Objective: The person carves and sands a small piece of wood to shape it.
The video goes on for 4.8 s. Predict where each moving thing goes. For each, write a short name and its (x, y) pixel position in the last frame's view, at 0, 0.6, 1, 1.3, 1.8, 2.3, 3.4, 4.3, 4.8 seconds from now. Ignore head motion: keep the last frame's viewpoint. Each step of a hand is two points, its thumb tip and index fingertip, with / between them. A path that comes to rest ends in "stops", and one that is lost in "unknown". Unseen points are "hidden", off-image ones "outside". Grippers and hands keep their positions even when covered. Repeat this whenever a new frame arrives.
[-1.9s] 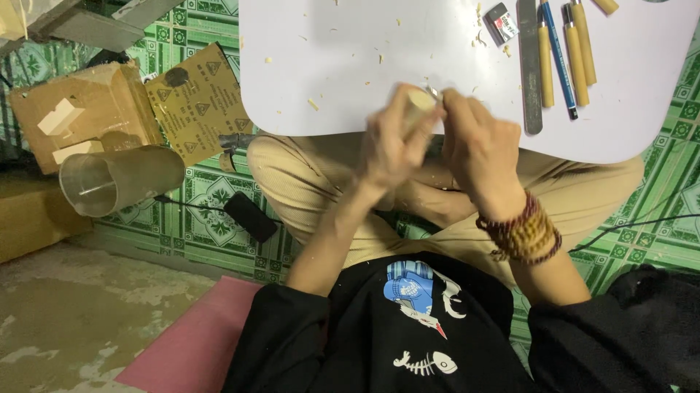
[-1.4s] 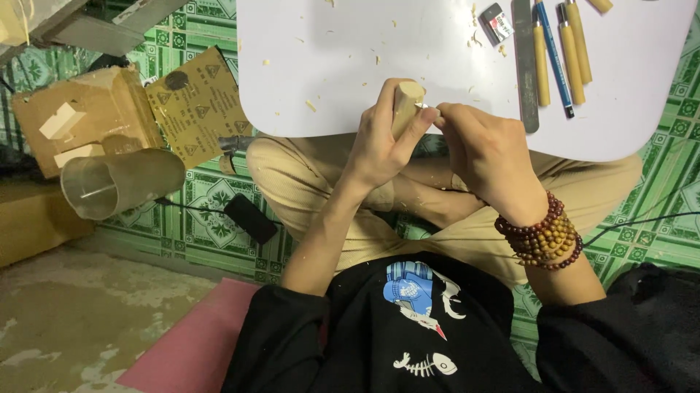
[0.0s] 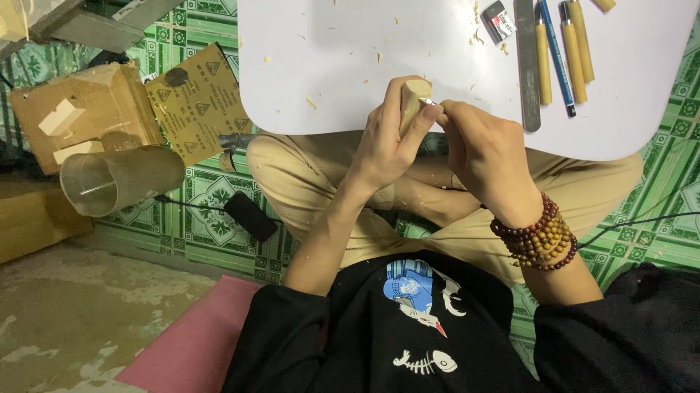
metal carving knife with dark handle: (434, 105) (437, 103) (447, 101) (438, 110) (440, 123) (432, 116) (440, 118) (440, 106) (434, 109)
left hand: (435, 110)/(428, 93) (426, 109)/(422, 104) (433, 119)/(422, 93) (426, 116)/(424, 84) (434, 118)/(426, 102) (429, 107)/(417, 104) (424, 119)/(431, 94) (431, 114)/(422, 87) (429, 108)/(424, 89)

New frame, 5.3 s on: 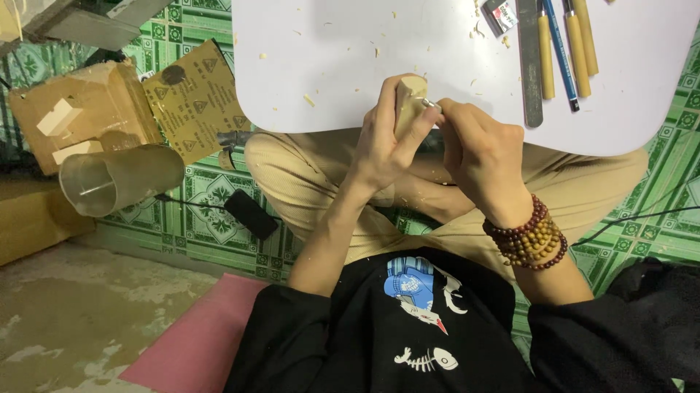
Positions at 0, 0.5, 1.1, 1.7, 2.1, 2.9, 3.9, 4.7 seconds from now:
metal carving knife with dark handle: (433, 106) (448, 92) (439, 118) (436, 112) (434, 104) (429, 108) (431, 99) (435, 119)
left hand: (434, 116)/(422, 90) (423, 115)/(424, 97) (429, 114)/(424, 93) (426, 109)/(419, 96) (432, 115)/(422, 96) (423, 107)/(415, 98) (423, 107)/(423, 96) (427, 123)/(418, 101)
right hand: (443, 114)/(436, 110) (457, 103)/(449, 96) (445, 124)/(440, 118) (439, 120)/(436, 110) (443, 112)/(436, 105) (434, 116)/(432, 106) (437, 108)/(432, 103) (443, 125)/(440, 122)

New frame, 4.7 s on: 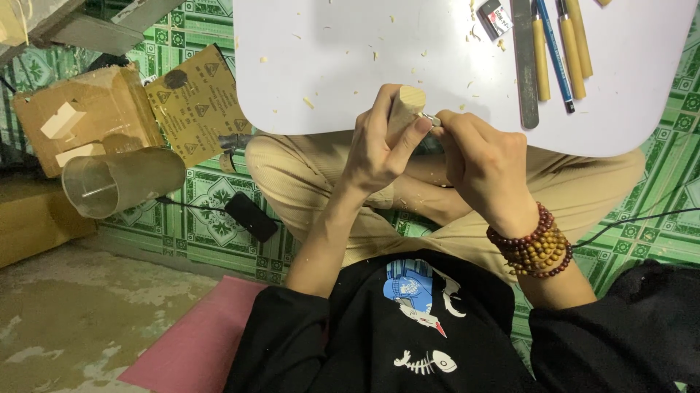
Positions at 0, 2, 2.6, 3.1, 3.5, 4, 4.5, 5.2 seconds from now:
small pale wood block: (405, 111) (388, 134) (391, 136) (403, 141) (399, 137) (404, 126) (408, 123) (411, 127)
metal carving knife with dark handle: (433, 120) hidden hidden (282, 366) (339, 351) (433, 140) (435, 134) (437, 134)
left hand: (426, 125)/(417, 103) (382, 113)/(414, 118) (383, 123)/(412, 119) (398, 122)/(429, 122) (391, 126)/(422, 120) (409, 135)/(412, 105) (408, 130)/(421, 97) (400, 123)/(423, 94)

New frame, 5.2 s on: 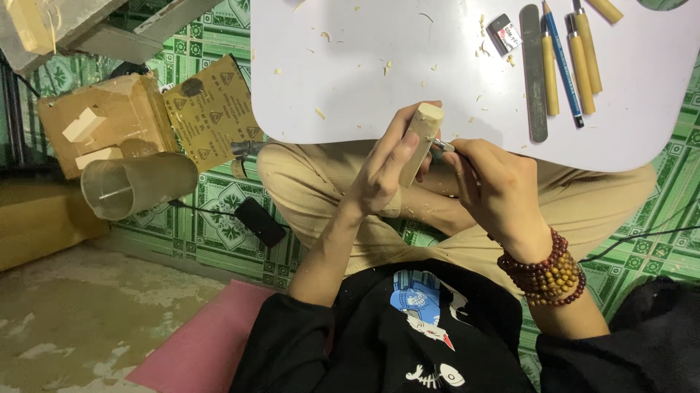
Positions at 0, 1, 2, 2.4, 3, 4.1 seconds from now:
small pale wood block: (420, 140) (422, 127) (412, 101) (405, 78) stops
metal carving knife with dark handle: (445, 146) (451, 138) (447, 117) (434, 98) (422, 94) (427, 97)
left hand: (409, 136)/(432, 108) (439, 139)/(424, 101) (423, 119)/(423, 74) (407, 94)/(412, 59) stops
right hand: (452, 153)/(449, 152) (455, 146)/(453, 139) (455, 127)/(447, 111) (440, 107)/(430, 88) (434, 103)/(426, 94) (440, 110)/(427, 99)

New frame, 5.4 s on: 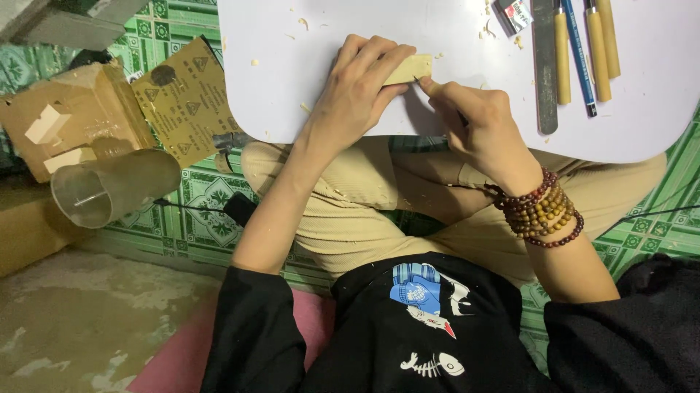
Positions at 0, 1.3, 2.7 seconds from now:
small pale wood block: (405, 70) (407, 71) (415, 111)
metal carving knife with dark handle: (424, 88) (424, 90) (446, 116)
left hand: (405, 85)/(410, 50) (407, 84)/(410, 51) (424, 130)/(425, 91)
right hand: (442, 107)/(421, 87) (445, 111)/(423, 87) (456, 125)/(447, 111)

